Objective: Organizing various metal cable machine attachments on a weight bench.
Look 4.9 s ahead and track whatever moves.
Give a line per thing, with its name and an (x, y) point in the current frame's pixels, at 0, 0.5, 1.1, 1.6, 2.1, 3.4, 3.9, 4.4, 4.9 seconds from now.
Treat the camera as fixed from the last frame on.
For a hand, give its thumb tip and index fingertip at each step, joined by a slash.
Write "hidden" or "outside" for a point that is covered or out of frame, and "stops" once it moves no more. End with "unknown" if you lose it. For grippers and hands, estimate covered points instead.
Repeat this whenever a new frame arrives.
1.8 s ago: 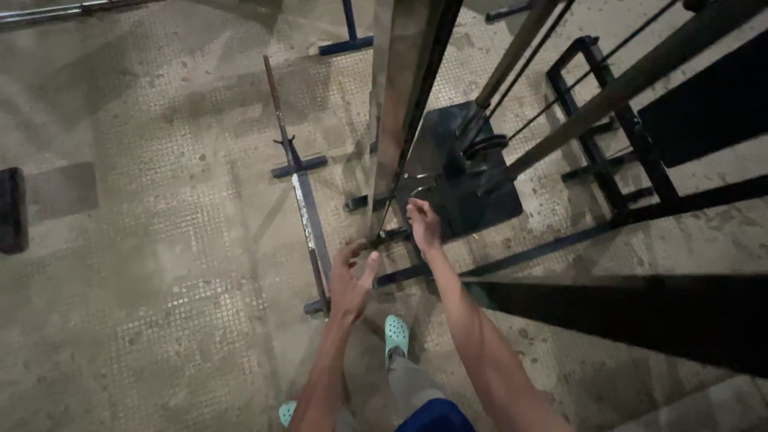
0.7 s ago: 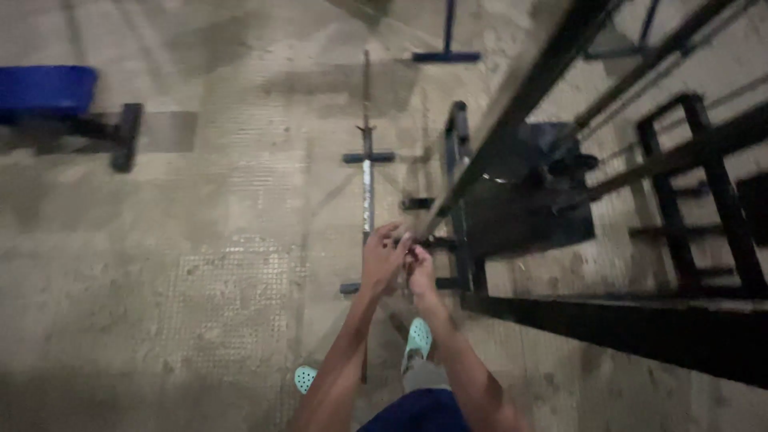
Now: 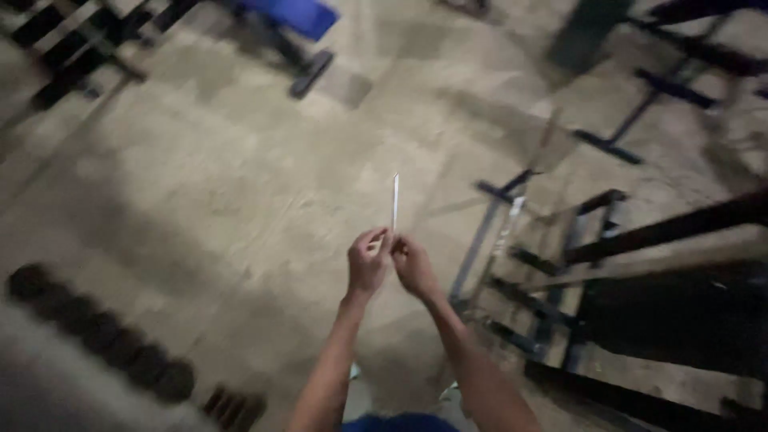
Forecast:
L-shaped metal pin: (395, 214) (246, 151) outside outside outside outside outside outside outside
left hand: (390, 233)/(385, 228) (229, 175)/(230, 168) (170, 15)/(171, 14) outside outside outside outside outside outside
right hand: (393, 247)/(391, 245) (244, 184)/(254, 177) (189, 21)/(196, 16) outside outside outside outside outside outside

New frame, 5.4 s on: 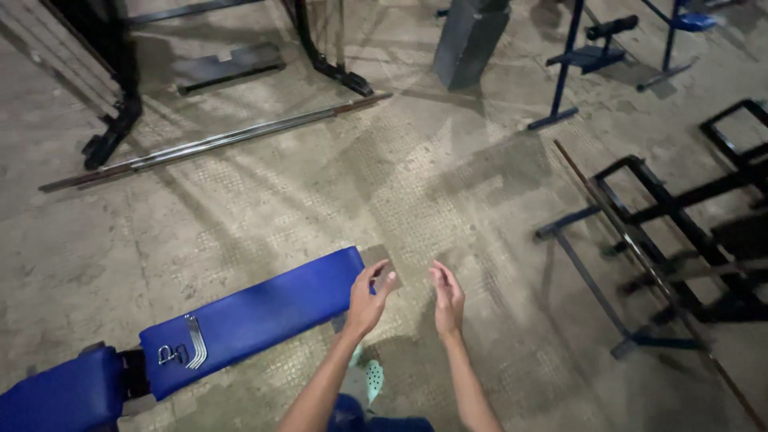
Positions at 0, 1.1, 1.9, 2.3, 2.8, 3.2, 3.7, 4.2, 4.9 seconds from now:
left hand: (393, 276)/(387, 262) (413, 104)/(400, 106) (326, 86)/(317, 95) (208, 46)/(198, 55) (4, 59)/outside outside outside outside outside
right hand: (439, 274)/(435, 263) (434, 99)/(431, 103) (331, 75)/(336, 87) (225, 21)/(220, 31) (14, 32)/(13, 42) outside outside outside outside

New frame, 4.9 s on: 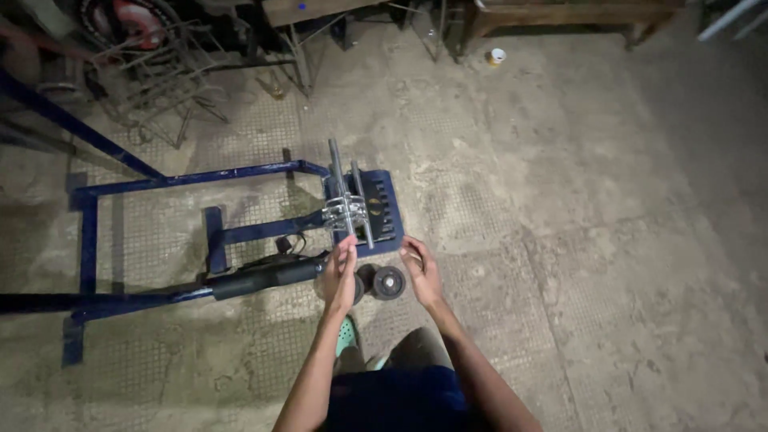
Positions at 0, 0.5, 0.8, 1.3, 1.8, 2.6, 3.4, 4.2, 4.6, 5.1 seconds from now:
square chrome cable handle: hidden hidden (350, 213) (350, 213) (349, 234) (331, 253) (330, 273) outside outside outside
square chrome cable handle: hidden hidden (347, 219) (347, 219) (347, 219) (347, 219) (358, 258) outside outside outside
left hand: (351, 249)/(351, 239) (339, 211)/(339, 205) (339, 221)/(339, 217) (341, 229)/(342, 226) (353, 236)/(349, 230) (342, 259)/(342, 261) (317, 284)/(339, 279) outside outside outside
right hand: (404, 253)/(406, 239) (385, 195)/(383, 189) (375, 209)/(373, 205) (361, 224)/(358, 215) (368, 247)/(365, 244) (360, 223)/(352, 210) (352, 248)/(354, 255) outside outside outside

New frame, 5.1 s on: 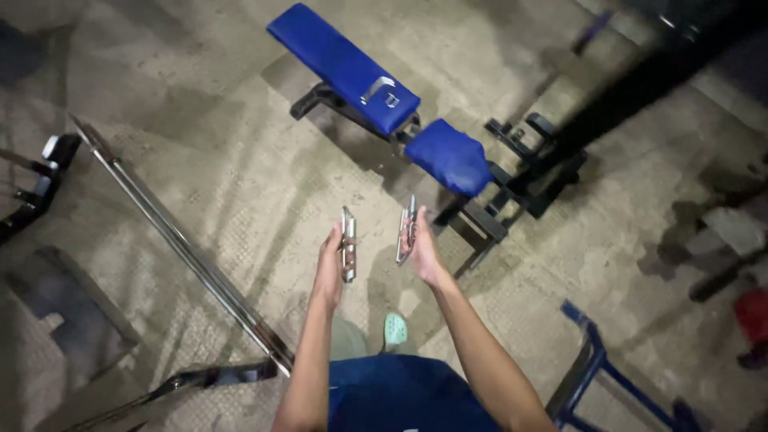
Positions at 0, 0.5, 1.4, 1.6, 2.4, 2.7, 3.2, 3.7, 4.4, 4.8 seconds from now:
square chrome cable handle: (348, 245) (289, 81) (328, 5) (343, 18) (365, 58) (363, 68) (355, 55) (355, 18) (360, 45) (360, 47)
square chrome cable handle: (406, 232) (367, 125) (356, 62) (367, 68) (370, 78) (369, 79) (369, 66) (371, 85) (368, 77) (367, 74)
left hand: (334, 226)/(351, 234) (300, 85)/(307, 96) (325, 15)/(327, 22) (336, 26)/(339, 36) (354, 65)/(359, 72) (348, 77)/(352, 78) (340, 65)/(347, 63) (349, 40)/(348, 39) (361, 77)/(368, 77) (343, 71)/(350, 63)
right hand: (425, 209)/(403, 222) (373, 103)/(359, 117) (357, 51)/(349, 54) (361, 57)/(360, 65) (352, 64)/(361, 68) (349, 66)/(360, 67) (358, 59)/(363, 60) (379, 85)/(377, 89) (372, 84)/(374, 86) (360, 79)/(365, 80)

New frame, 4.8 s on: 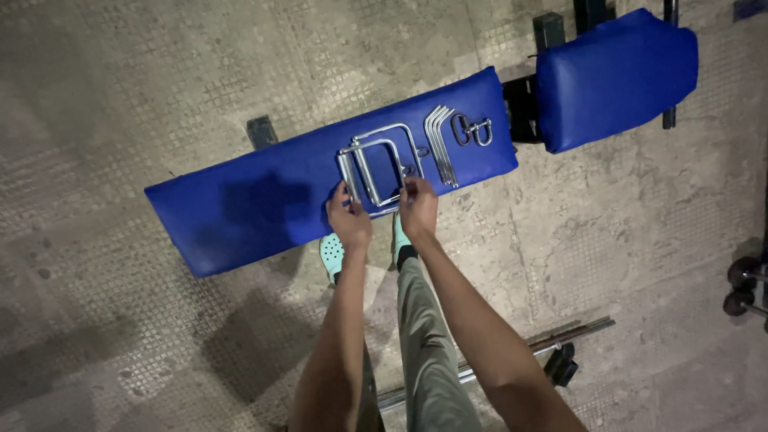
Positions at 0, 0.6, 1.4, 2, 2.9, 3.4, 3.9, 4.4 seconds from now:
square chrome cable handle: (371, 176) (375, 165) (369, 163) (367, 154) stops
left hand: (357, 203)/(343, 183) (369, 196)/(344, 168) (382, 197)/(353, 173) (695, 305)/(677, 250) outside outside outside outside
right hand: (403, 190)/(407, 180) (410, 181)/(408, 163) (421, 181)/(427, 171) (757, 335)/(731, 300) outside outside outside outside

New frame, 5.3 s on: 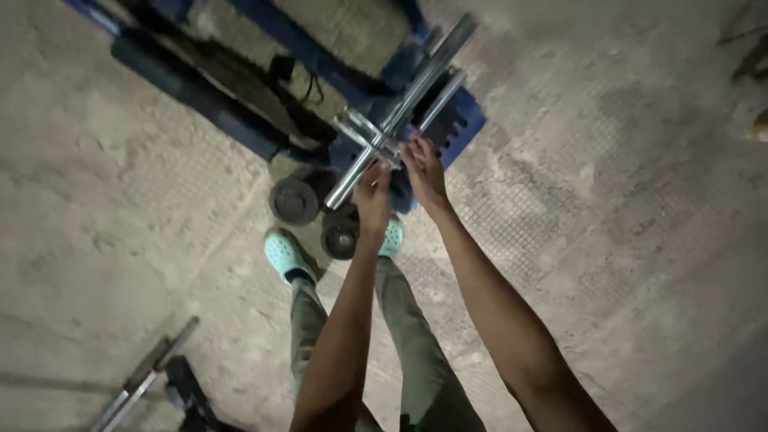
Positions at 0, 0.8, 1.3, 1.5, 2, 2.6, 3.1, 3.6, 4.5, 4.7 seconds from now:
rounded chrome D-handle: (365, 142) (328, 247) (57, 410) outside outside outside outside outside outside outside
rounded chrome D-handle: (377, 132) (343, 237) (157, 298) outside outside outside outside outside outside outside
left hand: (380, 169)/(384, 165) (333, 265)/(342, 266) outside outside outside outside outside outside outside outside
right hand: (404, 147)/(412, 135) (346, 250)/(350, 242) (140, 345)/(157, 327) outside outside outside outside outside outside outside

